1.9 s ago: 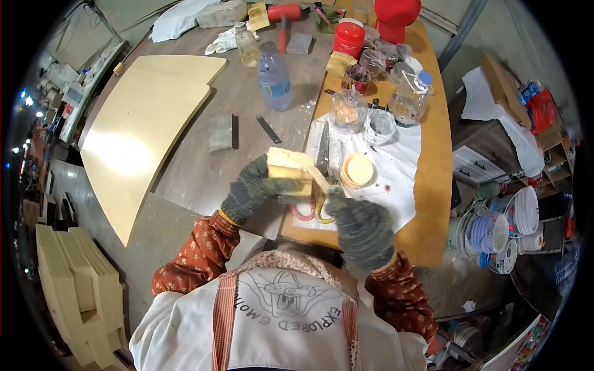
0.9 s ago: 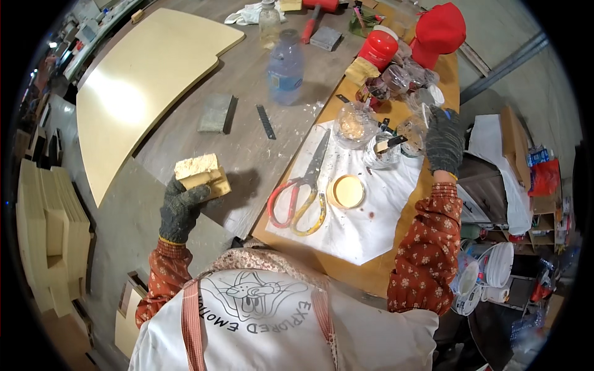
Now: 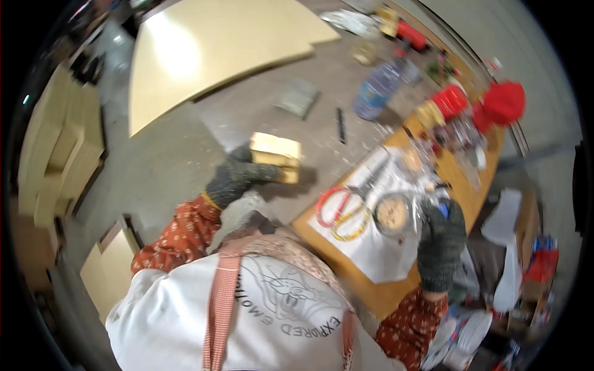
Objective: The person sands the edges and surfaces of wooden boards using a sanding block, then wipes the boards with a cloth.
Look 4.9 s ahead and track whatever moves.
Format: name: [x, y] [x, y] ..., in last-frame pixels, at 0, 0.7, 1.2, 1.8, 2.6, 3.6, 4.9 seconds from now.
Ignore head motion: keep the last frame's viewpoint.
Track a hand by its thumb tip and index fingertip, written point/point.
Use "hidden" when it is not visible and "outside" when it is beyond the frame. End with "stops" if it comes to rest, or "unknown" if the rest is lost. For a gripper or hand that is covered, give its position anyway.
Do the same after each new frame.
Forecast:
yellow sponge block: [276, 158] [279, 150] [210, 144] [178, 132] [282, 90] [183, 98] [164, 113]
cut clear plastic bottle with blue cap: [407, 214] [390, 199] stops
large notched wooden board: [213, 46] [213, 46] [213, 46] [213, 46] [211, 54] [208, 54] [212, 67]
left hand: [275, 174]/[276, 148] [279, 165]/[295, 150] [195, 151]/[212, 133] [170, 155]/[176, 140] [140, 121]/[140, 119] [132, 103]/[138, 109] [138, 107]/[145, 115]
right hand: [429, 220]/[428, 205] [276, 188]/[299, 145] [207, 180]/[213, 158] [170, 140]/[174, 136] [276, 89]/[286, 89] [174, 102]/[196, 87] [160, 119]/[166, 111]

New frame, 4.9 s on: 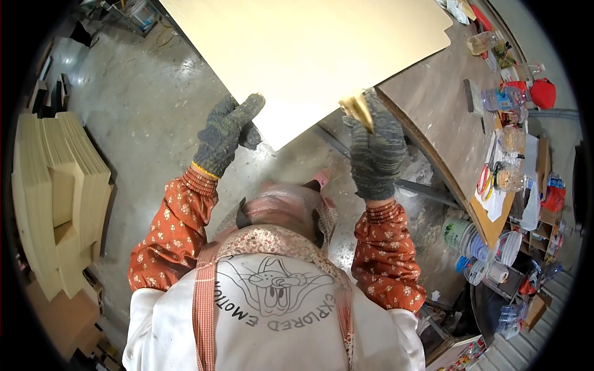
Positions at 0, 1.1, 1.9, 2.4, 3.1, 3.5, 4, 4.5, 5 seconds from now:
yellow sponge block: [358, 110] [285, 165] [336, 131] [305, 158] [291, 171] [322, 137] [368, 93] [414, 61] [393, 69]
large notched wooden board: [306, 28] [300, 27] [312, 26] [312, 27] [309, 24] [310, 22] [300, 16] [294, 18] [291, 17]
left hand: [260, 97]/[258, 108] [266, 99]/[264, 107] [274, 98]/[272, 104] [275, 97]/[272, 105] [272, 97]/[269, 107] [266, 92]/[263, 104] [235, 94]/[236, 84] [214, 87]/[201, 77] [207, 87]/[195, 79]
right hand: [356, 122]/[360, 108] [292, 176]/[292, 153] [340, 153]/[336, 119] [323, 165]/[317, 147] [309, 181]/[300, 160] [341, 146]/[332, 129] [377, 97]/[369, 76] [419, 65]/[416, 53] [398, 76]/[395, 59]

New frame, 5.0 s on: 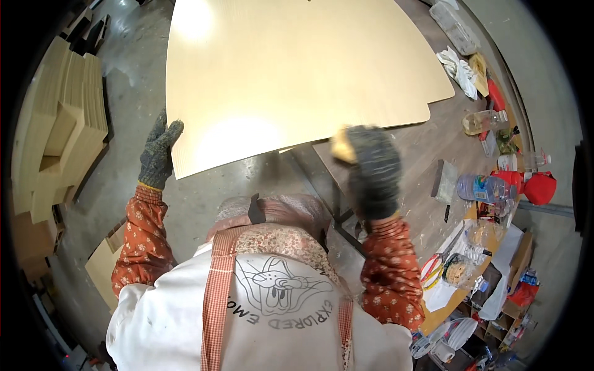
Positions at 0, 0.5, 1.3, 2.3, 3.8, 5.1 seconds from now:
yellow sponge block: [343, 146] [325, 151] [366, 144] [352, 151] [334, 149] [375, 137]
right hand: [347, 153]/[347, 137] [335, 160]/[337, 146] [363, 148]/[374, 136] [353, 162]/[354, 145] [332, 159]/[338, 140] [372, 142]/[372, 129]

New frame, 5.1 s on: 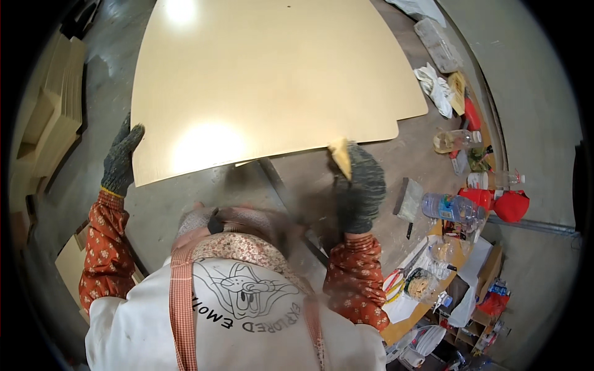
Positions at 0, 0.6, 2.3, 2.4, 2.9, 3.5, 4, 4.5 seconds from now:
yellow sponge block: [341, 158] [377, 148] [383, 208] [363, 209] [329, 198] [302, 219] [308, 197] [221, 217]
large notched wooden board: [269, 65] [276, 64] [256, 70] [253, 81] [253, 92] [250, 91] [252, 92] [246, 94]
left hand: [140, 127]/[143, 111] [138, 127]/[141, 111] [132, 142]/[141, 134] [129, 152]/[133, 137] [119, 143]/[127, 130] [124, 143]/[131, 131] stops
right hand: [337, 163]/[338, 149] [370, 148]/[380, 139] [377, 213]/[389, 204] [354, 216]/[371, 206] [313, 195]/[342, 192] [295, 228]/[314, 214] [298, 194]/[322, 186] [215, 221]/[236, 214]

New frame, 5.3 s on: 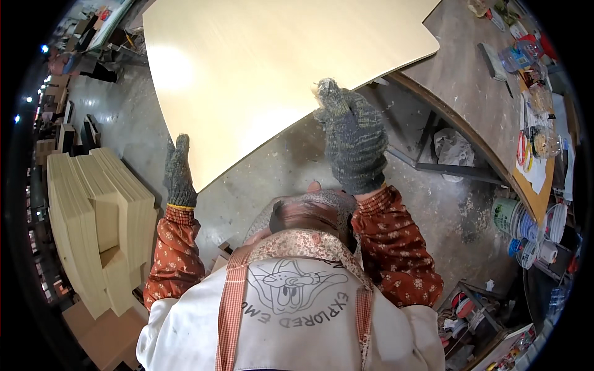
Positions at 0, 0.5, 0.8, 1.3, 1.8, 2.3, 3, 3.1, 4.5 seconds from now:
yellow sponge block: [321, 95] [332, 96] [258, 171] [253, 182] [307, 130] [331, 104] [262, 154] [291, 138] [217, 226]
large notched wooden board: [274, 46] [276, 47] [279, 49] [277, 48] [276, 49] [276, 44] [279, 43] [278, 44] [311, 33]
left hand: [181, 141]/[185, 132] [183, 140]/[188, 133] [184, 139]/[184, 131] [183, 137]/[185, 128] [180, 145]/[187, 134] [178, 148]/[183, 138] [183, 138]/[185, 129] [184, 136]/[185, 128] [228, 142]/[230, 126]
right hand: [311, 122]/[309, 98] [322, 117]/[325, 97] [259, 188]/[250, 172] [260, 194]/[232, 189] [305, 139]/[297, 118] [322, 118]/[309, 92] [269, 162]/[269, 147] [282, 151]/[284, 135] [228, 234]/[206, 233]

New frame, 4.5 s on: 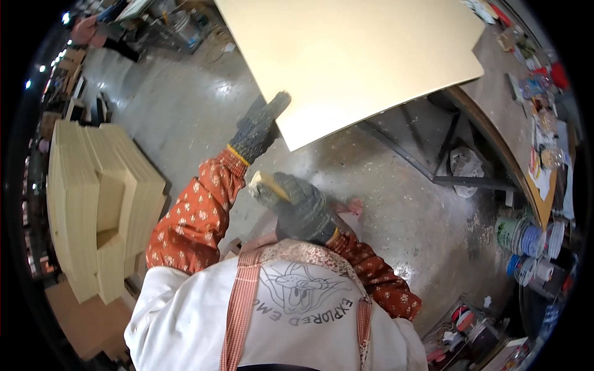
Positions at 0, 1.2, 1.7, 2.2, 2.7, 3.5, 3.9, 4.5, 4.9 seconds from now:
yellow sponge block: [267, 185] [489, 57] [394, 99] [403, 112] [392, 98] outside outside outside outside
large notched wooden board: [353, 37] [321, 32] [321, 25] [362, 13] stops
left hand: [286, 106]/[285, 95] [233, 104]/[237, 104] [250, 101]/[243, 97] [326, 114]/[328, 110] [210, 172]/[215, 174] [174, 102]/[177, 104] [168, 84]/[173, 85] [167, 41]/[170, 43] [182, 15]/[188, 14]
right hand: [275, 200]/[255, 189] [487, 55]/[501, 51] [388, 115]/[400, 95] [396, 117]/[402, 107] [382, 101]/[406, 83] [228, 4]/outside [200, 2]/outside outside outside

